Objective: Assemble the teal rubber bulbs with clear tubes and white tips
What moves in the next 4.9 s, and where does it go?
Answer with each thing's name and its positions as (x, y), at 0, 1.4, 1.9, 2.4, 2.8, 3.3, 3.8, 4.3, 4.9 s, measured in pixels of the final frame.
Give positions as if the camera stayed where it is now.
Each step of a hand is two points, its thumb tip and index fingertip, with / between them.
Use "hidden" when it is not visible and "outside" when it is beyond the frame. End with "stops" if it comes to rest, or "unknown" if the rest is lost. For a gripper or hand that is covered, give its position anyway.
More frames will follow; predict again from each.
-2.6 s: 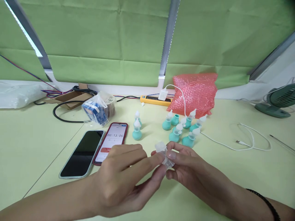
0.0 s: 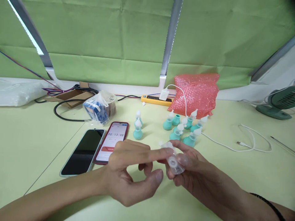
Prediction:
clear plastic tube: (174, 162) (165, 148) (165, 145) (160, 173) (162, 158) (150, 148) (148, 149) (151, 147) (145, 132)
teal rubber bulb: (176, 120) (176, 120) (176, 120) (176, 120) (176, 120) (176, 120) (176, 120) (176, 122) (152, 156)
right hand: (173, 155)/(168, 147) (169, 146)/(170, 154) (168, 142)/(166, 148) (159, 182)/(156, 178) (157, 165)/(155, 168) (181, 113)/(175, 113) (180, 110)/(182, 116) (179, 119)/(177, 119) (166, 149)/(163, 158)

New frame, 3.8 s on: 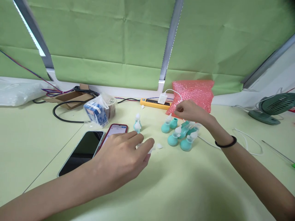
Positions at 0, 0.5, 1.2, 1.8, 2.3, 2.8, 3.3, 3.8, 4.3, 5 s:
clear plastic tube: (148, 149) (151, 147) (146, 132) (157, 149) (156, 148) (159, 150) (174, 149) (166, 154) (163, 148) (167, 151)
teal rubber bulb: (173, 124) (174, 124) (154, 154) (156, 159) (155, 160) (154, 162) (154, 155) (146, 153) (145, 153) (149, 154)
left hand: (146, 150)/(148, 148) (146, 147)/(147, 147) (149, 136)/(152, 130) (159, 154)/(161, 151) (158, 156)/(160, 155) (161, 158)/(157, 156) (167, 159)/(158, 163) (158, 164)/(152, 163) (153, 153)/(152, 155) (162, 156)/(159, 146)
right hand: (178, 114)/(180, 119) (177, 122)/(175, 122) (165, 150)/(162, 158) (162, 153)/(163, 144) (160, 153)/(156, 150) (164, 152)/(163, 156) (180, 159)/(180, 163) (173, 161)/(166, 166) (165, 154)/(166, 158) (168, 167)/(166, 165)

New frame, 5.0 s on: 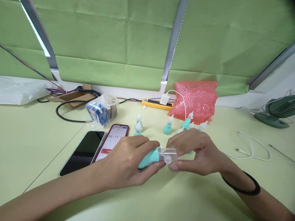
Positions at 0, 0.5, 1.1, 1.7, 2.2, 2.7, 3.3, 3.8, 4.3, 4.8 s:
clear plastic tube: (168, 155) (167, 150) (165, 163) (168, 169) (167, 158) (163, 156) (147, 161) (148, 167) (147, 170) (147, 173)
teal rubber bulb: (149, 158) (147, 154) (146, 169) (148, 174) (146, 170) (145, 167) (135, 167) (136, 172) (136, 176) (136, 180)
white nozzle tip: hidden hidden (159, 147) hidden hidden hidden (154, 160) (155, 165) (154, 167) (154, 169)
left hand: (162, 160)/(160, 149) (163, 167)/(158, 165) (162, 184)/(160, 183) (167, 190)/(163, 188) (171, 169)/(166, 175) (165, 168)/(162, 170) (150, 166)/(152, 161) (151, 172)/(153, 165) (149, 174)/(152, 165) (148, 178)/(152, 170)

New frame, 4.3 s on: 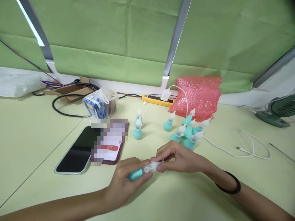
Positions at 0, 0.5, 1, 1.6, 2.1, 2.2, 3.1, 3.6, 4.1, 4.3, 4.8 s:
clear plastic tube: (147, 168) (148, 173) (148, 176) (145, 160) (155, 128) (152, 127) (153, 124) stops
teal rubber bulb: (136, 175) (136, 179) (137, 182) (135, 165) (152, 132) (151, 132) (152, 130) stops
white nozzle tip: (155, 166) (155, 169) (156, 172) (154, 152) (157, 123) (153, 122) (154, 119) stops
teal rubber bulb: (137, 134) (137, 134) (137, 134) (137, 134) (137, 134) (137, 134) (137, 134) (135, 133) (130, 129) (130, 127) (162, 166)
clear plastic tube: (138, 128) (138, 128) (138, 128) (138, 128) (138, 128) (138, 128) (138, 128) (134, 123) (125, 121) (124, 121) (148, 158)
white nozzle tip: (138, 123) (138, 123) (138, 123) (138, 123) (138, 123) (138, 123) (138, 123) (133, 117) (122, 116) (120, 117) (138, 154)
assembled teal bulb with white tip: (139, 117) (139, 117) (139, 117) (139, 117) (139, 117) (139, 117) (139, 117) (137, 115) (128, 116) (137, 110) (137, 110)
left hand: (150, 173)/(153, 164) (149, 177)/(153, 169) (149, 179)/(154, 169) (144, 161)/(147, 154) (149, 179)/(158, 166) (150, 182)/(157, 172) (149, 183)/(156, 178) (146, 185)/(155, 179) (148, 189)/(153, 186) (147, 187)/(154, 185) (144, 157)/(142, 167)
right hand: (157, 171)/(148, 167) (159, 178)/(147, 168) (159, 180)/(146, 159) (147, 156)/(149, 155) (154, 127)/(153, 124) (152, 127)/(151, 121) (149, 136)/(146, 127) (134, 131)/(133, 120) (130, 135)/(134, 132) (131, 133)/(134, 131) (167, 173)/(167, 169)

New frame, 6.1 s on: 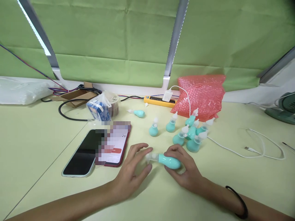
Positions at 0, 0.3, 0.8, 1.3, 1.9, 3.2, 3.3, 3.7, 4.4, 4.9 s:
teal rubber bulb: (170, 162) (168, 169) (167, 172) stops
clear plastic tube: (155, 157) (153, 161) (153, 164) (154, 163) (154, 166) stops
left hand: (149, 166)/(154, 152) (145, 161)/(155, 156) (147, 164)/(152, 166) (149, 166)/(152, 170) (150, 166)/(157, 165) (148, 169)/(153, 164) (150, 169)/(155, 162) (149, 169)/(153, 171) (150, 169)/(156, 165) (148, 166)/(153, 167)
right hand: (169, 164)/(164, 157) (168, 171)/(161, 163) (169, 173)/(159, 168) (173, 175)/(161, 173) (175, 173)/(162, 173) (170, 177)/(163, 171) (171, 176)/(164, 170) (174, 176)/(163, 173) (177, 176)/(163, 173) (177, 175)/(163, 172)

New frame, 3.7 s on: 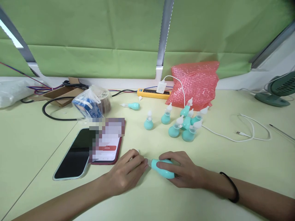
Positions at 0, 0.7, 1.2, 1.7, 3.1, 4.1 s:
teal rubber bulb: (163, 168) (163, 168) (163, 167) (163, 167) (169, 161) (170, 158)
clear plastic tube: (149, 163) (149, 162) (148, 161) (149, 160) (151, 159) (150, 173)
left hand: (143, 165)/(148, 167) (145, 165)/(150, 161) (142, 162)/(148, 163) (141, 163)/(145, 160) (141, 161)/(147, 152) (150, 177)/(144, 178)
right hand: (169, 169)/(158, 167) (172, 168)/(158, 167) (172, 167)/(157, 167) (169, 167)/(157, 166) (166, 168)/(162, 159) (163, 165)/(158, 155)

